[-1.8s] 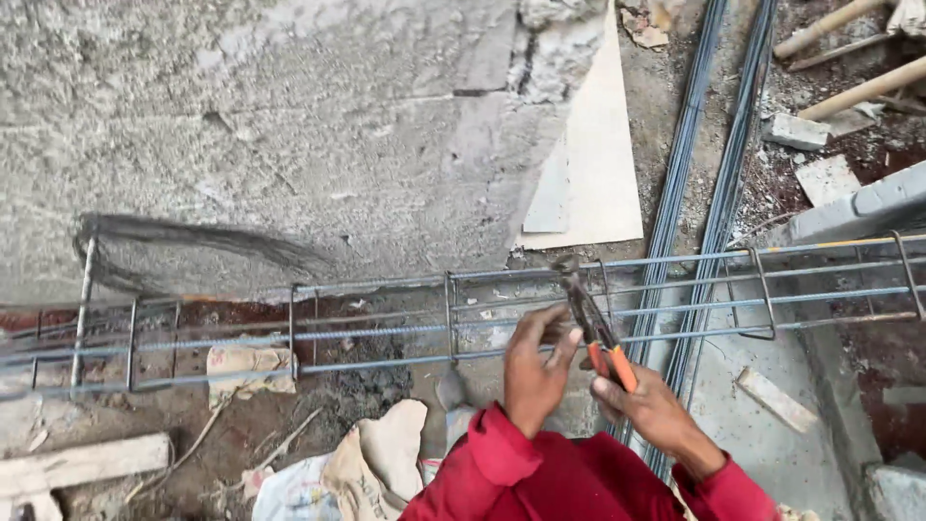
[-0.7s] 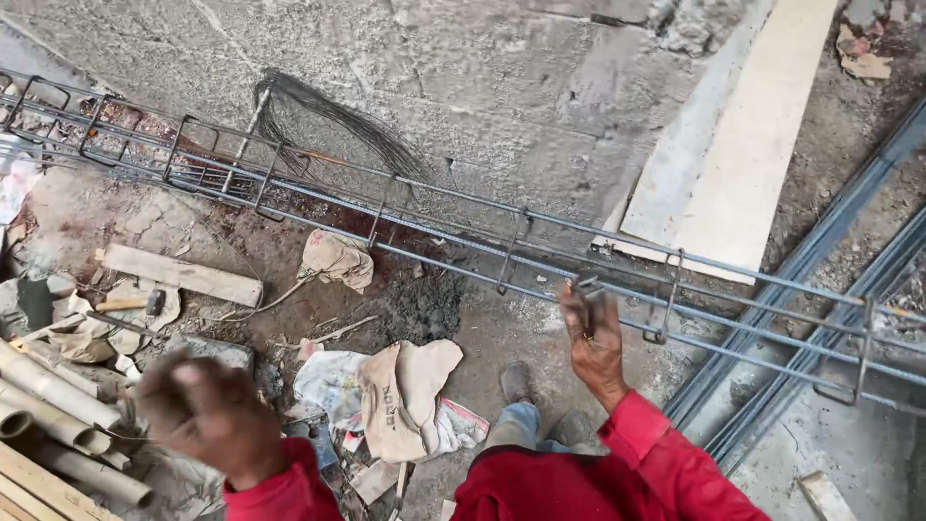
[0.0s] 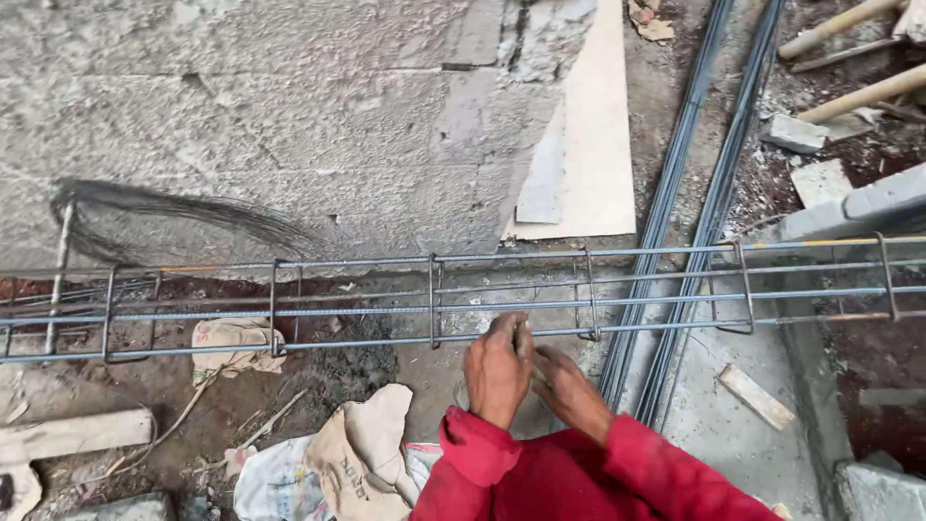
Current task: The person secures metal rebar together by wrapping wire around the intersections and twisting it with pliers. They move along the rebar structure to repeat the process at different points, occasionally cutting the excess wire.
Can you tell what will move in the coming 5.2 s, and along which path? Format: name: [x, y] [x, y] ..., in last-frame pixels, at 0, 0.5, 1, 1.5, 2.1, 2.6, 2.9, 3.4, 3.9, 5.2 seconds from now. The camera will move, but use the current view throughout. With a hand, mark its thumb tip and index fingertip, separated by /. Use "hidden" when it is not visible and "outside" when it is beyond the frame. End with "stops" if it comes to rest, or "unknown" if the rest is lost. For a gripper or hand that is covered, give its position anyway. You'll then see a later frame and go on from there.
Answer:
orange-handled pliers: [527, 355] [508, 354] [490, 354] stops
piece of thin tie wire: [330, 480] [407, 407] [545, 266] [561, 253] [589, 266] [588, 267] [585, 266] [571, 264] [577, 257] [491, 187]
left hand: [523, 328]/[520, 319] [544, 287]/[544, 289] [562, 275]/[553, 275] [581, 268]/[570, 274] [578, 273]/[573, 274] [586, 265]/[576, 276] [598, 277]/[580, 276] [581, 277]/[571, 275] [574, 265]/[567, 265] [567, 236]/[570, 230]
right hand: [529, 380]/[527, 359] [587, 245]/[573, 235] [558, 262]/[547, 260] [556, 245]/[554, 241] [610, 270]/[600, 262] [612, 283]/[595, 273] [594, 272]/[583, 281] [570, 267]/[570, 264] [584, 272]/[578, 262] [584, 273]/[577, 268]

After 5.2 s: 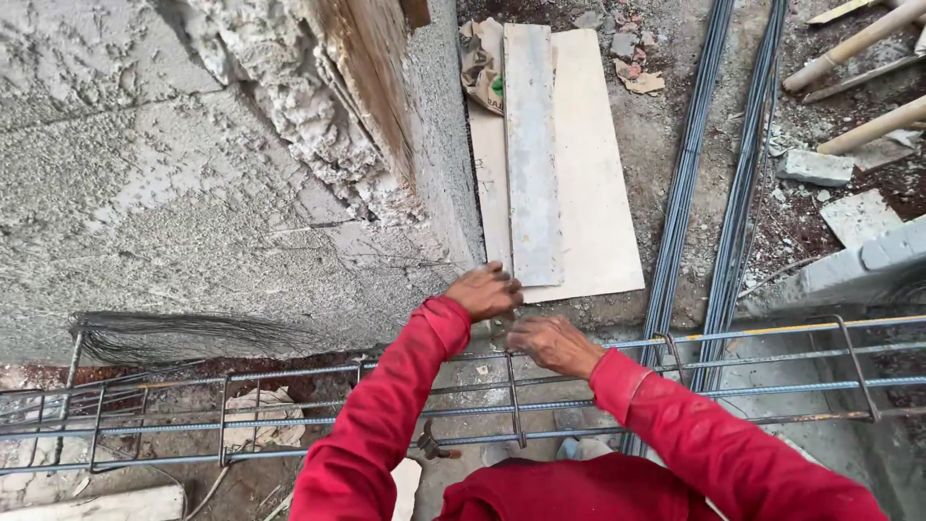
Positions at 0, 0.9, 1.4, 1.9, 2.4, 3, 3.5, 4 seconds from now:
orange-handled pliers: [437, 449] [437, 449] [437, 449] [437, 449] [406, 405] [386, 438] [586, 348] [582, 274]
piece of thin tie wire: [427, 263] [470, 236] [510, 227] [532, 295] [519, 239] stops
left hand: [508, 304]/[512, 297] [500, 334]/[476, 320] [495, 330]/[494, 325] [491, 329]/[492, 327] [423, 401]/[409, 395] [391, 456]/[384, 455] [523, 390]/[507, 364] [509, 320]/[504, 317]
right hand: [519, 343]/[514, 337] [507, 305]/[515, 300] [532, 306]/[544, 299] [545, 291]/[567, 274] [596, 319]/[555, 280] [555, 458]/[539, 433] [603, 402]/[594, 395] [602, 287]/[544, 285]

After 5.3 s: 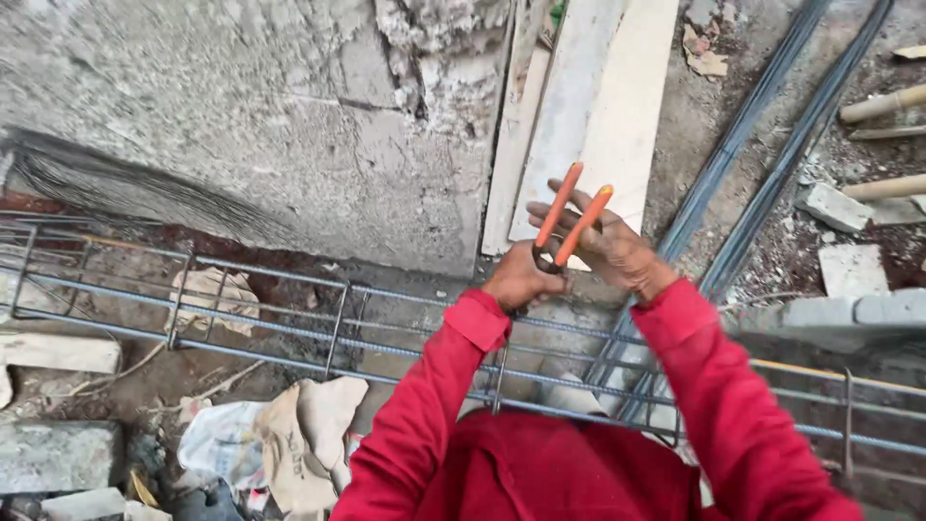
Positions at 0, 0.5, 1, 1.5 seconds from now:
orange-handled pliers: [566, 227] [577, 205] [586, 245] hidden
piece of thin tie wire: [608, 181] [641, 172] [590, 94] hidden
left hand: [567, 282]/[557, 270] [583, 257]/[565, 229] [624, 274]/[615, 261] [638, 272]/[635, 267]
right hand: [571, 242]/[551, 201] [567, 163]/[575, 167] [608, 144]/[596, 156] unknown

